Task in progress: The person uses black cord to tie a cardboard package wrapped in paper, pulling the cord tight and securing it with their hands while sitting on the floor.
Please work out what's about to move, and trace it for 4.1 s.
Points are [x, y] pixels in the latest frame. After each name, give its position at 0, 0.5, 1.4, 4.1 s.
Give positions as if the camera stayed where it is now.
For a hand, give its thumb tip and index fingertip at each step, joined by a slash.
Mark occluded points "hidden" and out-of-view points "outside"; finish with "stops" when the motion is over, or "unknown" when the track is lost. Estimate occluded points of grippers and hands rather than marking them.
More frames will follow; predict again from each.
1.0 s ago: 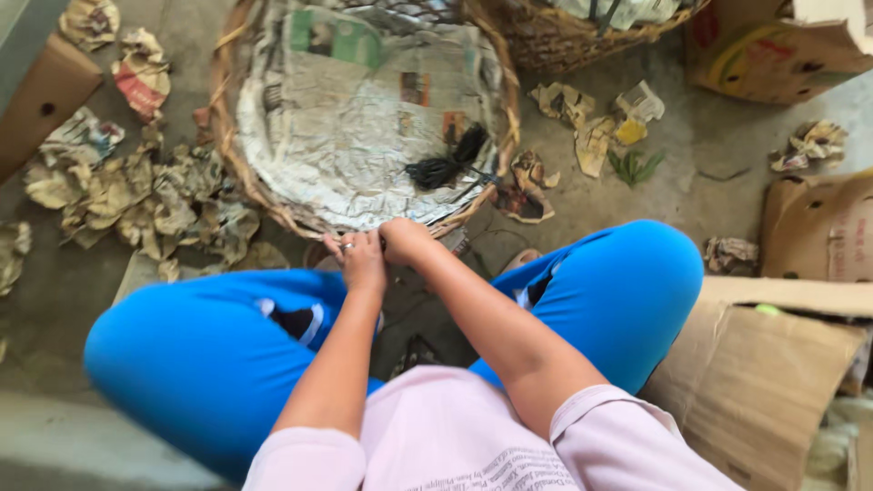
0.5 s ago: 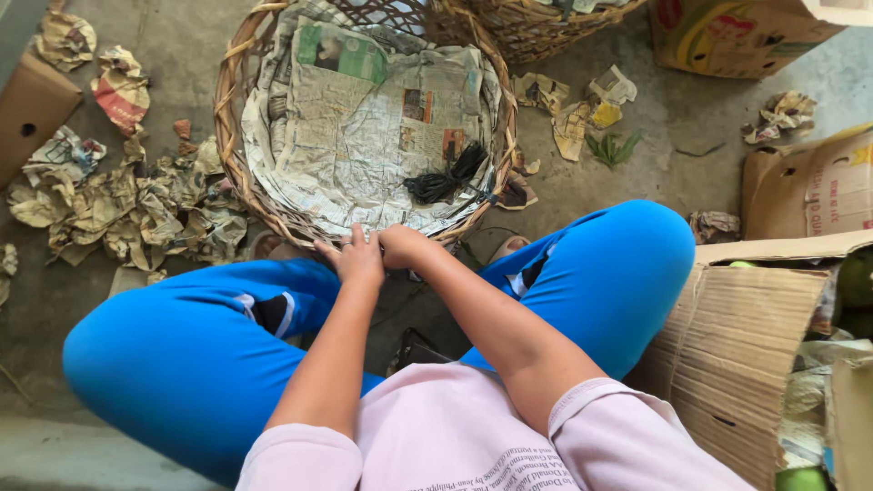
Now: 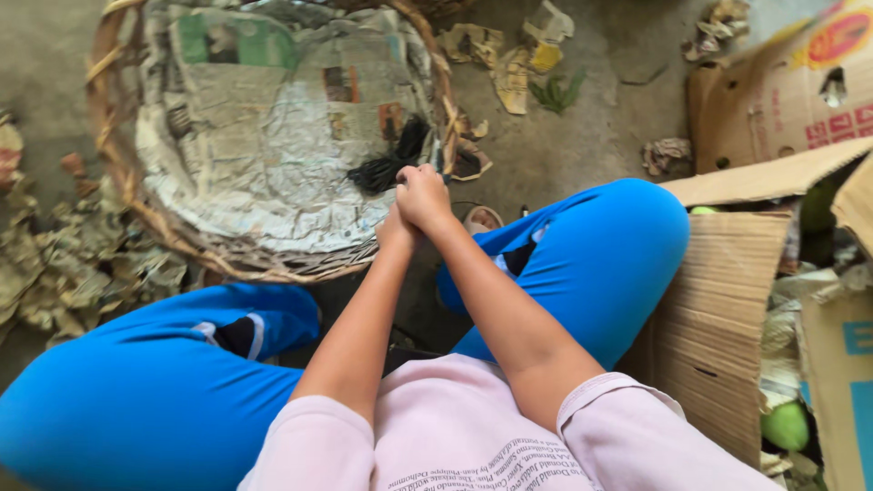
round wicker basket lined with newspaper: [276, 125] [336, 134] [349, 138] [342, 100]
bundle of black cord: [391, 161] [411, 204] [408, 216] [408, 216]
left hand: [425, 215]/[407, 200] [410, 263]/[409, 259] [397, 136]/[401, 125] outside
right hand: [395, 187]/[401, 187] [387, 176]/[388, 171] [415, 92]/[412, 88] outside

